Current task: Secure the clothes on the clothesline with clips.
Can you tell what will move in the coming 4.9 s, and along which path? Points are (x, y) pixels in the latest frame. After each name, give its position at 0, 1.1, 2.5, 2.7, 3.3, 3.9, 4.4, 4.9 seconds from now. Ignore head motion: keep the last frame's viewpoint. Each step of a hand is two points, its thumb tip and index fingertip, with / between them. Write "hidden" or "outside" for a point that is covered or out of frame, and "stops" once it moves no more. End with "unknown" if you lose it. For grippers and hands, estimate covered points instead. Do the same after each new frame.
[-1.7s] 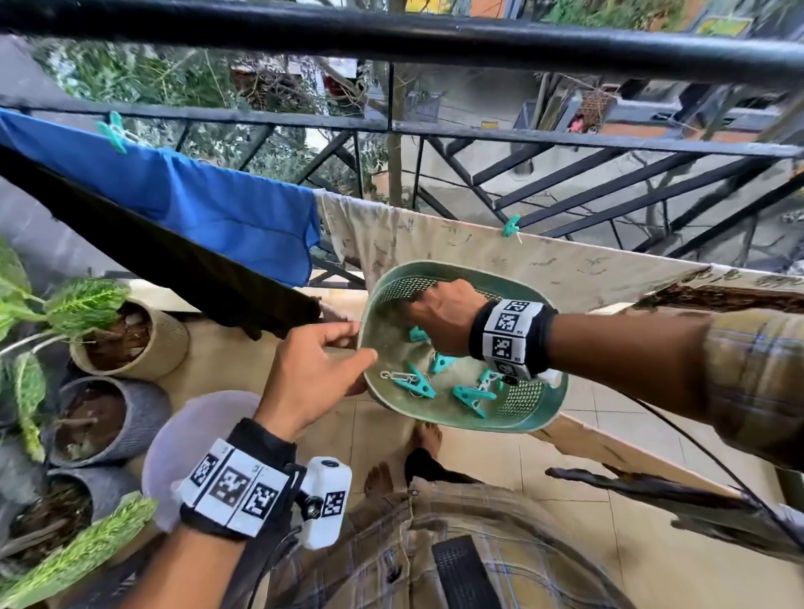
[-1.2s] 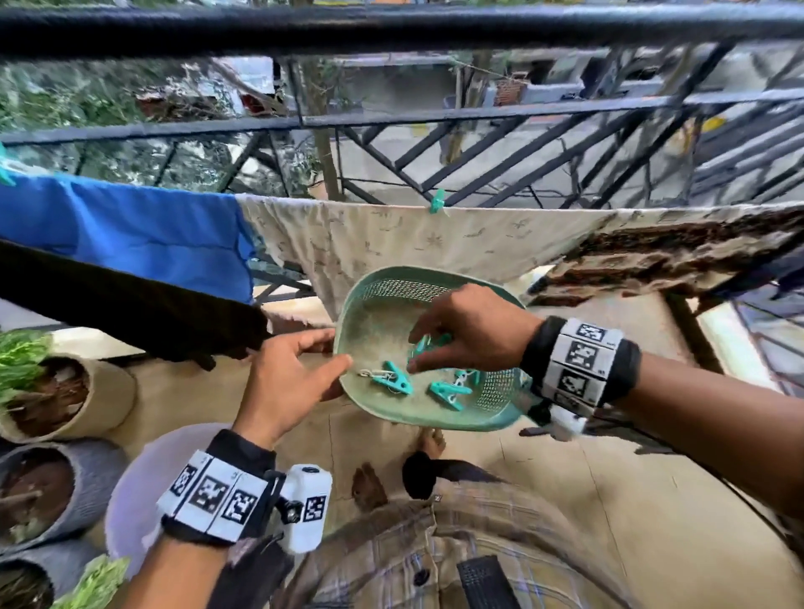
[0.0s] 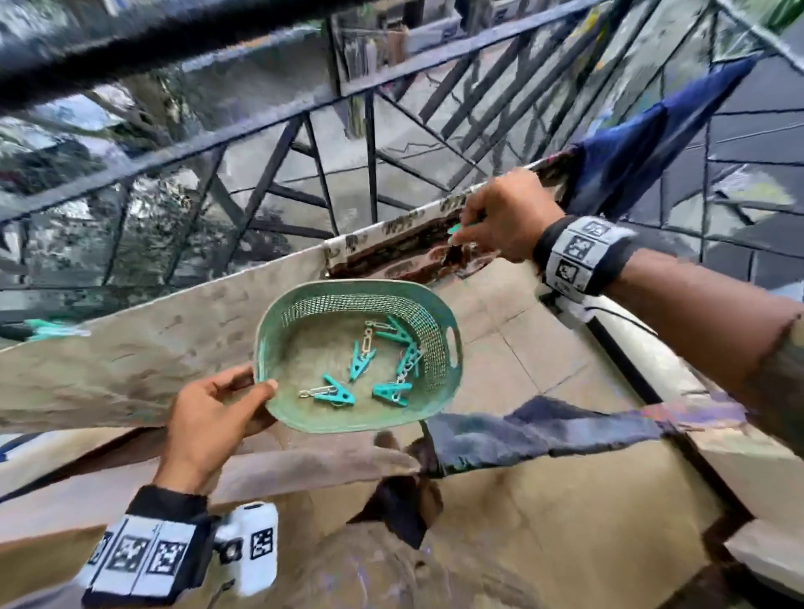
green plastic basket: (358, 357) (399, 302) (525, 302) (518, 311) (504, 341) (499, 370) (518, 360) (617, 287)
teal clothes clip: (456, 231) (419, 206) stops
teal clothes clip: (361, 362) (396, 306) (490, 306) (477, 306) (483, 331) (472, 369) (536, 329) (708, 199)
teal clothes clip: (333, 393) (381, 331) (497, 336) (490, 345) (475, 377) (469, 408) (486, 398) (589, 317)
teal clothes clip: (391, 393) (424, 322) (545, 334) (540, 343) (529, 376) (524, 407) (542, 397) (639, 319)
teal clothes clip: (394, 331) (415, 277) hidden hidden hidden hidden hidden (638, 266)
teal clothes clip: (408, 360) (430, 296) (552, 316) (548, 324) (542, 350) (538, 381) (556, 367) (652, 293)
left hand: (273, 385)/(273, 366) (340, 339)/(330, 322) (461, 335)/(452, 314) (452, 343)/(442, 323) (437, 374)/(421, 354) (438, 408)/(412, 378) (450, 391)/(428, 367) (552, 310)/(551, 289)
right hand: (454, 235)/(470, 228) (417, 224)/(406, 204) (495, 310)/(484, 299) (491, 309)/(463, 299) (495, 342)/(460, 324) (453, 368)/(469, 370) (546, 350)/(523, 309) (718, 206)/(717, 184)

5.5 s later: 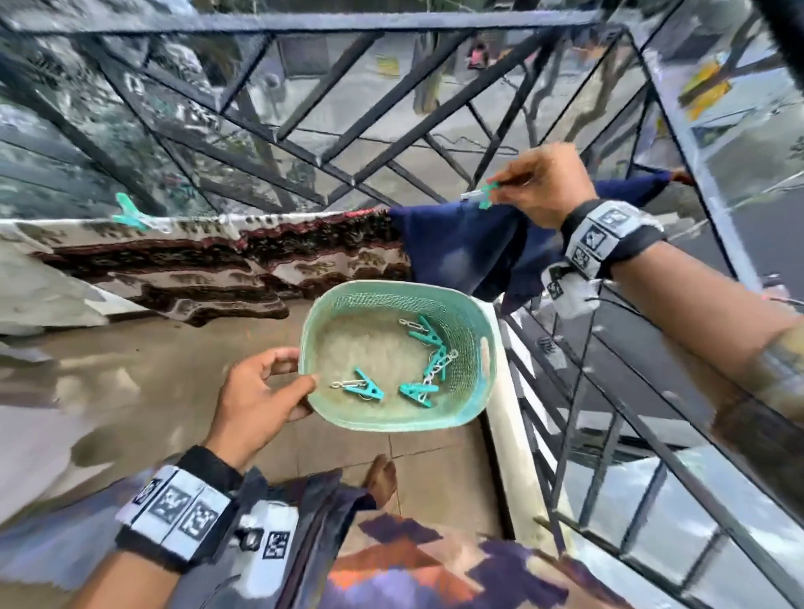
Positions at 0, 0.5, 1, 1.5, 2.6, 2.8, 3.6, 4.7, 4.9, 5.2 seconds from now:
green plastic basket: (397, 355) (412, 327) (423, 333) (450, 381) outside outside outside outside outside outside
teal clothes clip: (363, 387) (379, 361) (386, 368) (408, 403) outside outside outside outside outside outside
teal clothes clip: (418, 393) (433, 362) (442, 372) (468, 431) outside outside outside outside outside outside
teal clothes clip: (426, 333) (437, 304) (448, 315) hidden outside outside hidden outside outside outside
teal clothes clip: (437, 363) (450, 333) (460, 342) (488, 416) hidden hidden hidden outside outside outside
left hand: (313, 375)/(308, 354) (332, 354)/(323, 328) (339, 361)/(332, 333) (356, 394)/(356, 363) outside outside outside outside outside outside
right hand: (491, 195)/(492, 187) (483, 214)/(477, 192) (489, 207)/(486, 171) (444, 381)/(434, 370) outside outside outside outside outside outside

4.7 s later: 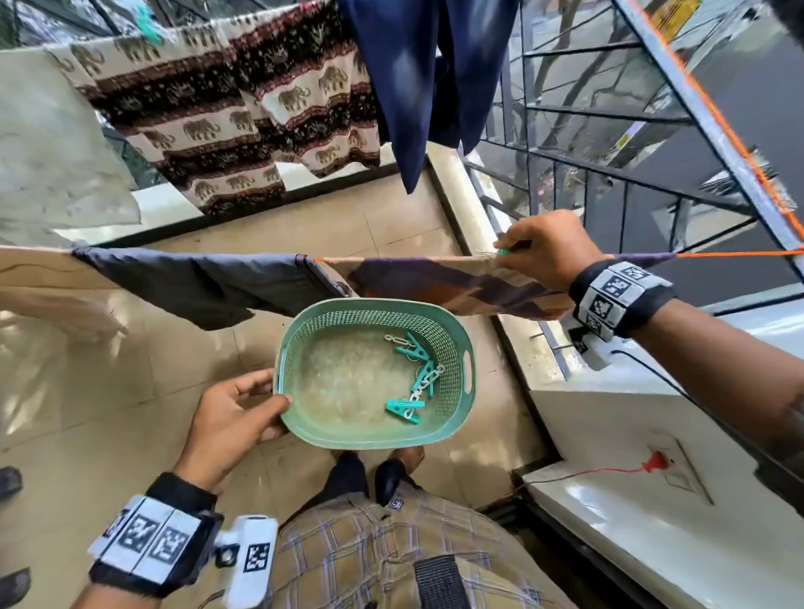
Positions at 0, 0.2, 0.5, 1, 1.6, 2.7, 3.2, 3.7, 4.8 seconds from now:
green plastic basket: (374, 373) (377, 370) (378, 354) (352, 361) (302, 383) (251, 388) (231, 391) (140, 385) (151, 348)
teal clothes clip: (403, 409) (407, 406) (407, 392) (374, 404) (303, 424) (251, 378) (207, 380) (214, 267) (242, 263)
teal clothes clip: (412, 348) (415, 345) (415, 330) hidden hidden hidden hidden (164, 358) (165, 311)
teal clothes clip: (423, 378) (425, 376) (427, 361) hidden hidden (283, 408) (266, 399) (180, 383) (190, 327)
left hand: (290, 397)/(289, 371) (293, 395)/(292, 368) (290, 382)/(285, 354) (262, 383)/(257, 357) (214, 396)/(212, 372) (162, 413)/(160, 382) (145, 418)/(143, 389) (61, 428)/(35, 405) (75, 416)/(42, 394)
right hand: (496, 263)/(500, 247) (490, 269)/(497, 240) (496, 256)/(504, 221) (375, 382)/(371, 364) (329, 405)/(328, 387) (262, 393)/(264, 355) (218, 383)/(219, 364) (222, 261)/(229, 255) (248, 259)/(250, 256)

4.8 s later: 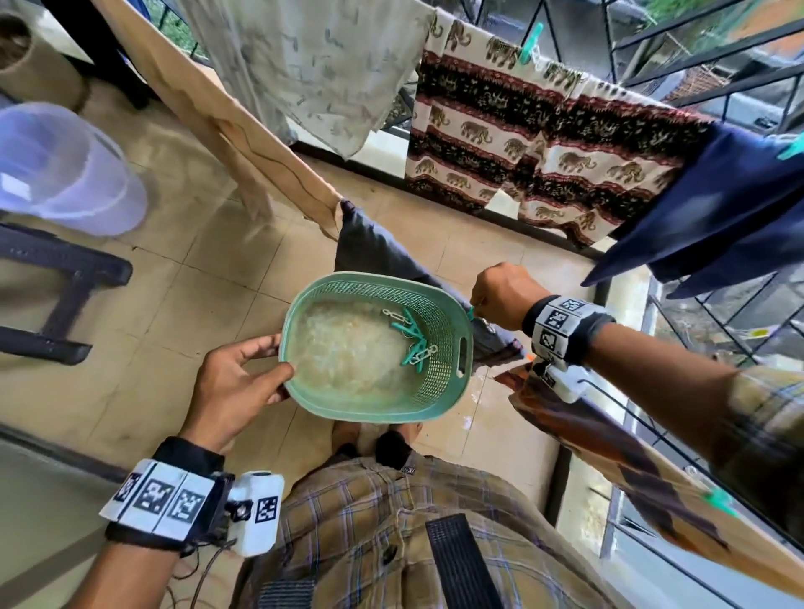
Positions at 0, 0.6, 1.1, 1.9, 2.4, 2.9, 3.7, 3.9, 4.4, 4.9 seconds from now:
green plastic basket: (376, 348) (353, 349) (320, 329) (305, 336) (274, 341) (253, 337) (201, 321) (187, 314) (152, 262) (131, 177)
teal clothes clip: (407, 325) (388, 327) (356, 310) hidden hidden hidden (190, 297) (181, 260) (154, 153) (202, 74)
teal clothes clip: (416, 354) (395, 357) (362, 340) hidden hidden hidden hidden hidden (188, 259) (175, 170)
left hand: (292, 365)/(284, 330) (264, 364)/(257, 329) (230, 337)/(228, 305) (217, 341)/(217, 306) (185, 349)/(184, 313) (161, 347)/(161, 313) (115, 347)/(112, 317) (98, 341)/(97, 313) (66, 290)/(58, 272) (40, 202)/(34, 182)
right hand: (479, 310)/(478, 305) (474, 313)/(480, 297) (467, 312)/(477, 286) (331, 320)/(334, 320) (302, 306)/(307, 306) (246, 311)/(245, 311) (181, 318)/(204, 293) (157, 316)/(177, 290) (153, 137)/(168, 134) (207, 66)/(219, 69)

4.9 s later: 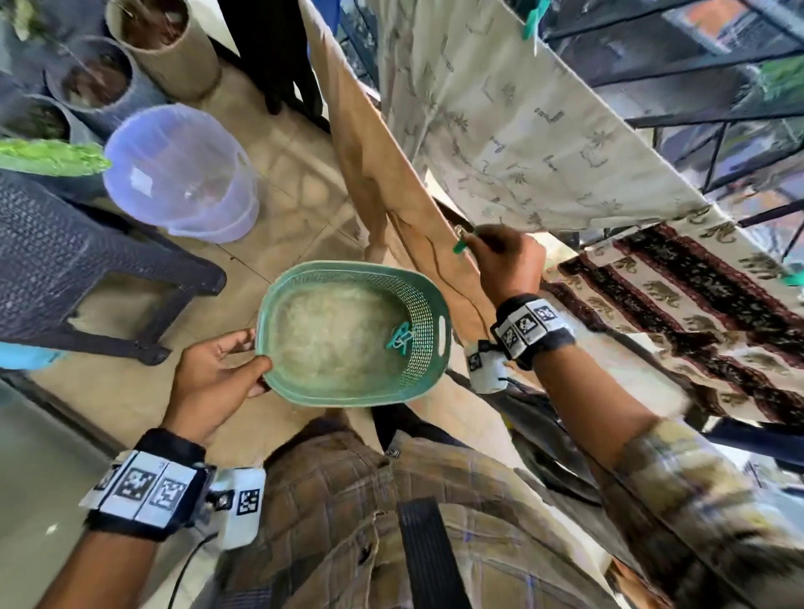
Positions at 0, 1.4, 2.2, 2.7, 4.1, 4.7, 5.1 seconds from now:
green plastic basket: (353, 334) (274, 214) (263, 219) (262, 224) (202, 177) (139, 7) outside
teal clothes clip: (461, 244) (446, 219) (446, 219) (446, 219) hidden hidden hidden
teal clothes clip: (400, 337) (300, 224) (296, 231) (294, 235) (132, 140) outside outside
left hand: (265, 357)/(259, 327) (204, 217)/(196, 183) (183, 223)/(189, 191) (182, 230)/(180, 197) (110, 187)/(110, 164) (42, 23)/outside outside
right hand: (467, 232)/(472, 231) (320, 220)/(331, 222) (313, 255)/(320, 253) (313, 226)/(307, 222) (137, 159)/(154, 142) outside outside

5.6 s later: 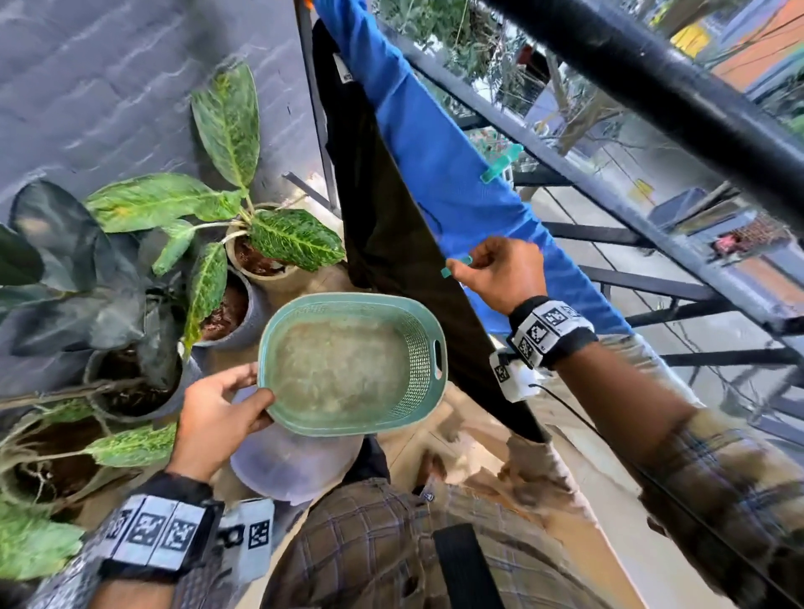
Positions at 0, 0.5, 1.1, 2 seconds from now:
green plastic basket: (352, 364) (350, 360) (349, 441) outside
teal clothes clip: (455, 266) (458, 264) (464, 291) hidden
left hand: (269, 392)/(271, 366) (268, 383)/(268, 355) (258, 497)/(250, 477) outside
right hand: (450, 260)/(476, 265) (462, 262)/(489, 275) (435, 444)/(472, 457) outside

